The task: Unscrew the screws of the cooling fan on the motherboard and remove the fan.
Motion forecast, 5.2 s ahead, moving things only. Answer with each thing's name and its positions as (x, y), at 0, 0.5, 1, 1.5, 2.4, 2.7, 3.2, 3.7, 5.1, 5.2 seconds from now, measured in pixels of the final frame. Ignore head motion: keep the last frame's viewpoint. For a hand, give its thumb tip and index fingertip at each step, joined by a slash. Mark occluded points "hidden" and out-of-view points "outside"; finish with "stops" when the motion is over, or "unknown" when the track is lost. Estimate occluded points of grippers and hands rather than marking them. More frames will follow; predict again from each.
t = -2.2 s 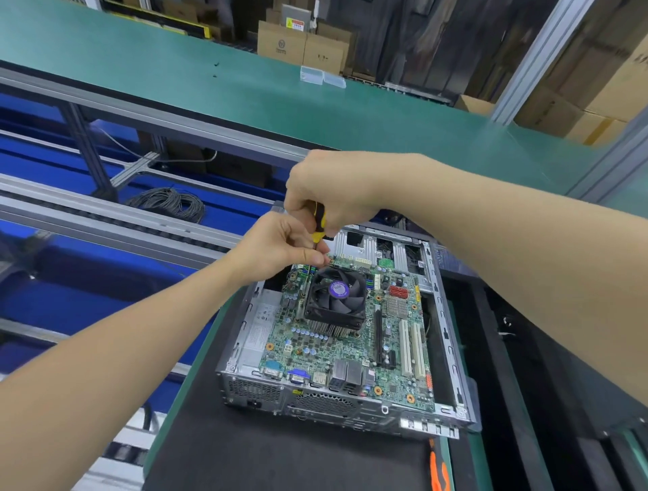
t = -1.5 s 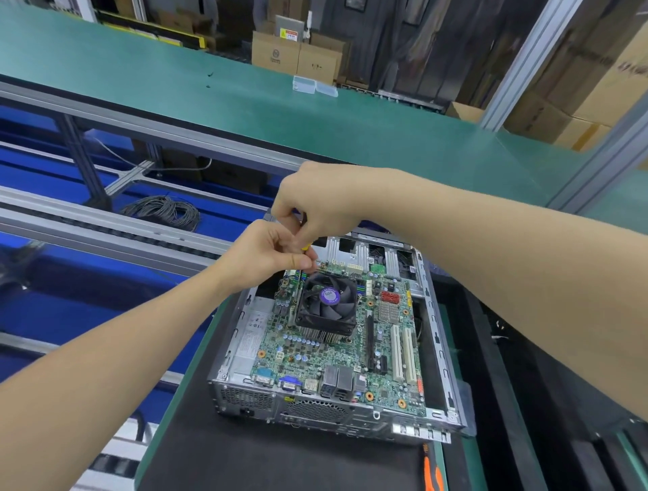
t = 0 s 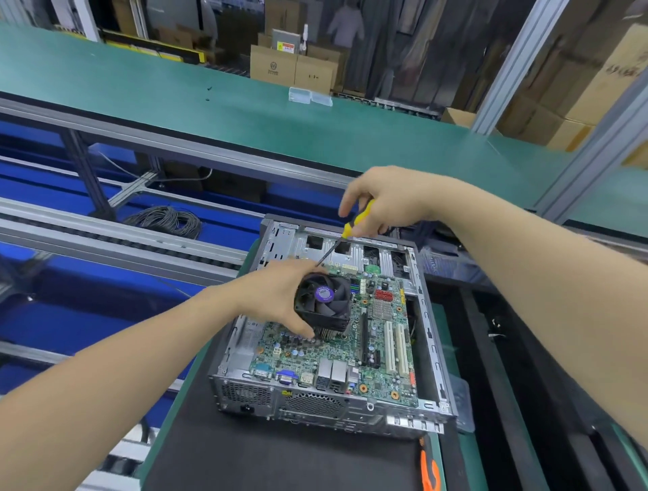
yellow and black screwdriver: (354, 223) (384, 235) (314, 244) (302, 246) (291, 262) (292, 254) (292, 248) (291, 260) (328, 203) (335, 205)
left hand: (317, 338)/(323, 277) (319, 333)/(331, 275) (285, 285)/(294, 282) (288, 290)/(294, 287) (288, 279)/(303, 279) (292, 283)/(299, 283) (304, 287)/(305, 277) (297, 285)/(307, 286) (321, 344)/(328, 263) (324, 334)/(330, 269)
right hand: (350, 231)/(345, 219) (380, 239)/(381, 244) (305, 258)/(317, 253) (294, 253)/(306, 248) (278, 241)/(302, 248) (279, 264)/(294, 250) (275, 266)/(288, 243) (284, 260)/(297, 251) (316, 217)/(321, 206) (323, 210)/(326, 207)

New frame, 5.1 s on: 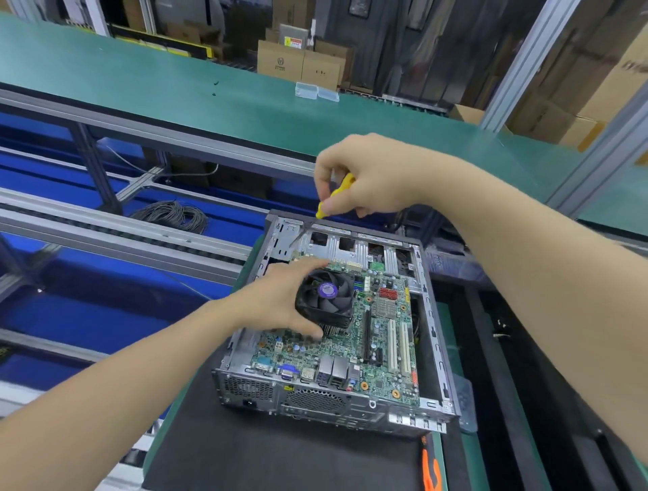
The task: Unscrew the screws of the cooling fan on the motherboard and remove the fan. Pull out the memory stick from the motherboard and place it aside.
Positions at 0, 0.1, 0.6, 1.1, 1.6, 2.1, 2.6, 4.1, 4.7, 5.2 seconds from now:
yellow and black screwdriver: (332, 198) (339, 201) (393, 212) (568, 251) (548, 339) (522, 373) (510, 378) (329, 314) (311, 453) (318, 445)
black cooling fan with heatsink: (326, 297) (327, 295) (360, 230) (541, 280) (572, 385) (546, 409) (534, 411) (537, 404) stops
left hand: (324, 341)/(332, 260) (326, 330)/(334, 265) (372, 251)/(361, 218) (574, 307)/(532, 259) (599, 426)/(573, 366) (538, 410)/(536, 391) (535, 414)/(517, 394) (314, 264)/(319, 272) (277, 461)/(269, 461) (285, 430)/(287, 422)
right hand: (321, 212)/(325, 201) (327, 205)/(331, 202) (395, 221)/(393, 214) (569, 235)/(528, 241) (588, 416)/(576, 357) (559, 422)/(552, 388) (533, 419)/(536, 390) (316, 312)/(320, 302) (315, 464)/(309, 454) (321, 462)/(316, 439)

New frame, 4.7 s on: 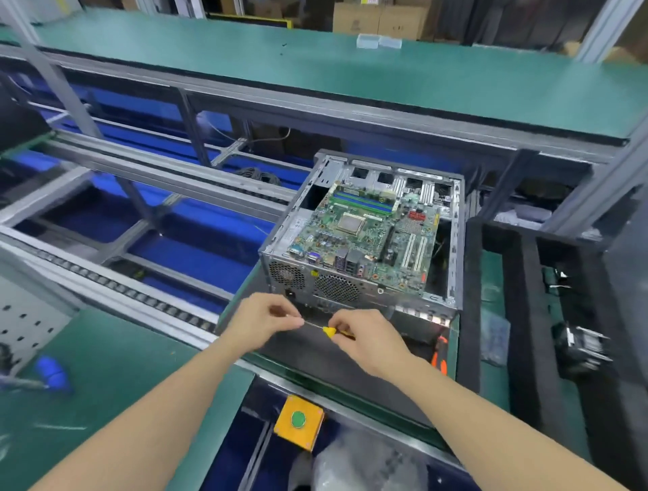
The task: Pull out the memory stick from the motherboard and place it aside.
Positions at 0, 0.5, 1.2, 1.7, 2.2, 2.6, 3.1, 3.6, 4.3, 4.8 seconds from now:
yellow and black screwdriver: (333, 332) (341, 331) (349, 323) stops
green memory stick: (366, 194) (366, 194) (366, 194) (366, 194) (366, 194) (366, 194) (366, 193) (372, 178) (519, 209) (490, 265)
left hand: (303, 324)/(297, 323) (312, 309)/(315, 306) (330, 173)/(330, 186) (333, 178)/(322, 193) (328, 180)/(322, 191) (326, 179)/(333, 179) (350, 188)/(352, 189) (360, 171)/(356, 166) (499, 190)/(515, 172) (481, 261)/(481, 261)
right hand: (332, 332)/(329, 327) (339, 337)/(337, 321) (414, 180)/(410, 197) (406, 197)/(401, 211) (410, 200)/(403, 215) (412, 196)/(410, 204) (378, 193)/(379, 196) (390, 184)/(386, 187) (522, 231)/(523, 229) (496, 281)/(493, 279)

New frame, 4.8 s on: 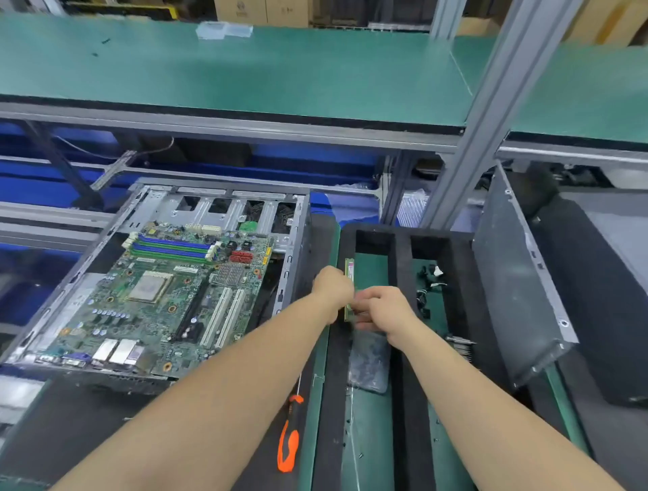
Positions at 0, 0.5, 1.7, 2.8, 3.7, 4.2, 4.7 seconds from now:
green memory stick: (349, 288) (347, 293) (335, 299) stops
left hand: (339, 286)/(344, 281) (333, 297)/(336, 295) (129, 258)/(145, 249) (159, 263)/(171, 240) (144, 259)/(166, 239) (126, 256)/(144, 251) (159, 280)/(130, 278)
right hand: (357, 306)/(354, 304) (350, 312)/(349, 313) (154, 274)/(157, 278) (140, 302)/(164, 301) (151, 260)/(161, 272) (166, 247)/(178, 269) (168, 245)/(182, 271)

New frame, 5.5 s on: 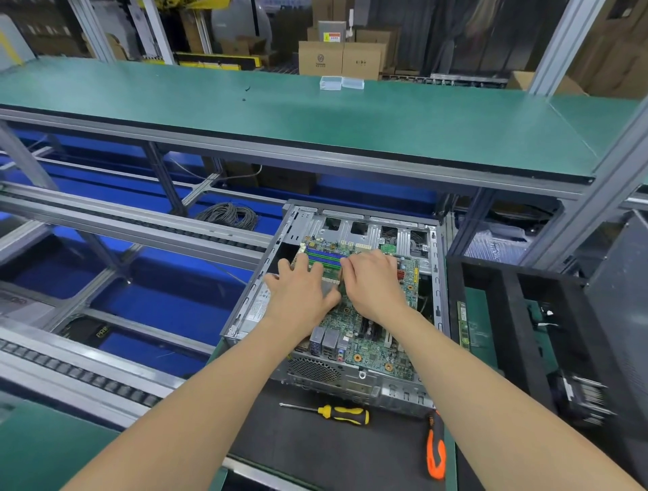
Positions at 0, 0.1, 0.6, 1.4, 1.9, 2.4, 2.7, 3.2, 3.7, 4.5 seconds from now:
square CPU chip: (328, 288) (328, 288) (328, 286) (314, 253) (317, 252) (317, 256) (357, 240) (522, 315) (472, 377) hidden
left hand: (329, 285)/(311, 279) (325, 282)/(310, 276) (333, 282)/(311, 277) (311, 234)/(317, 263) (315, 241)/(329, 267) (315, 242)/(329, 266) (356, 222)/(367, 251) (506, 295)/(499, 293) (457, 388)/(458, 362) (342, 269)/(367, 254)
right hand: (347, 258)/(349, 281) (347, 257)/(348, 281) (347, 257)/(349, 280) (341, 264)/(349, 286) (328, 305)/(339, 277) (330, 302)/(336, 277) (352, 264)/(362, 233) (515, 331)/(519, 306) (470, 393)/(470, 369) (374, 282)/(374, 272)

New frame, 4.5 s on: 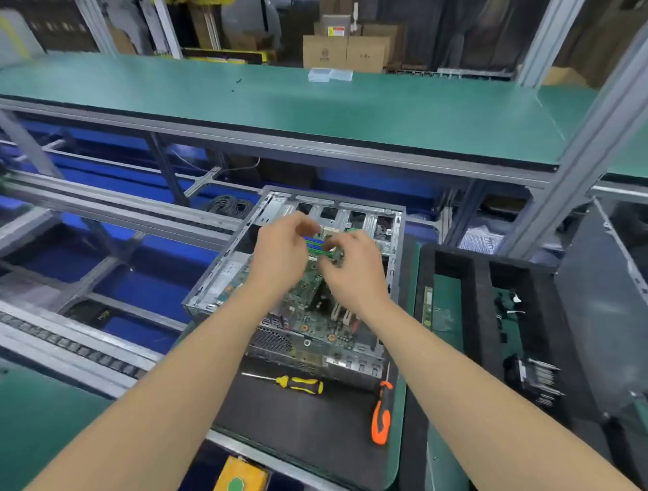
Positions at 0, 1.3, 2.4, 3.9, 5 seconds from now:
green motherboard: (312, 289) (300, 280) (355, 246) (542, 317) (499, 351)
small grey anti-static bag: (442, 371) (442, 371) (442, 371) (450, 355) hidden
left hand: (288, 243)/(314, 231) (237, 251)/(248, 238) (298, 218)/(293, 220) (435, 400)/(459, 383) (474, 282)/(482, 285)
right hand: (322, 257)/(324, 249) (343, 248)/(350, 249) (391, 239)/(418, 222) (578, 296)/(596, 268) (530, 317)/(544, 300)

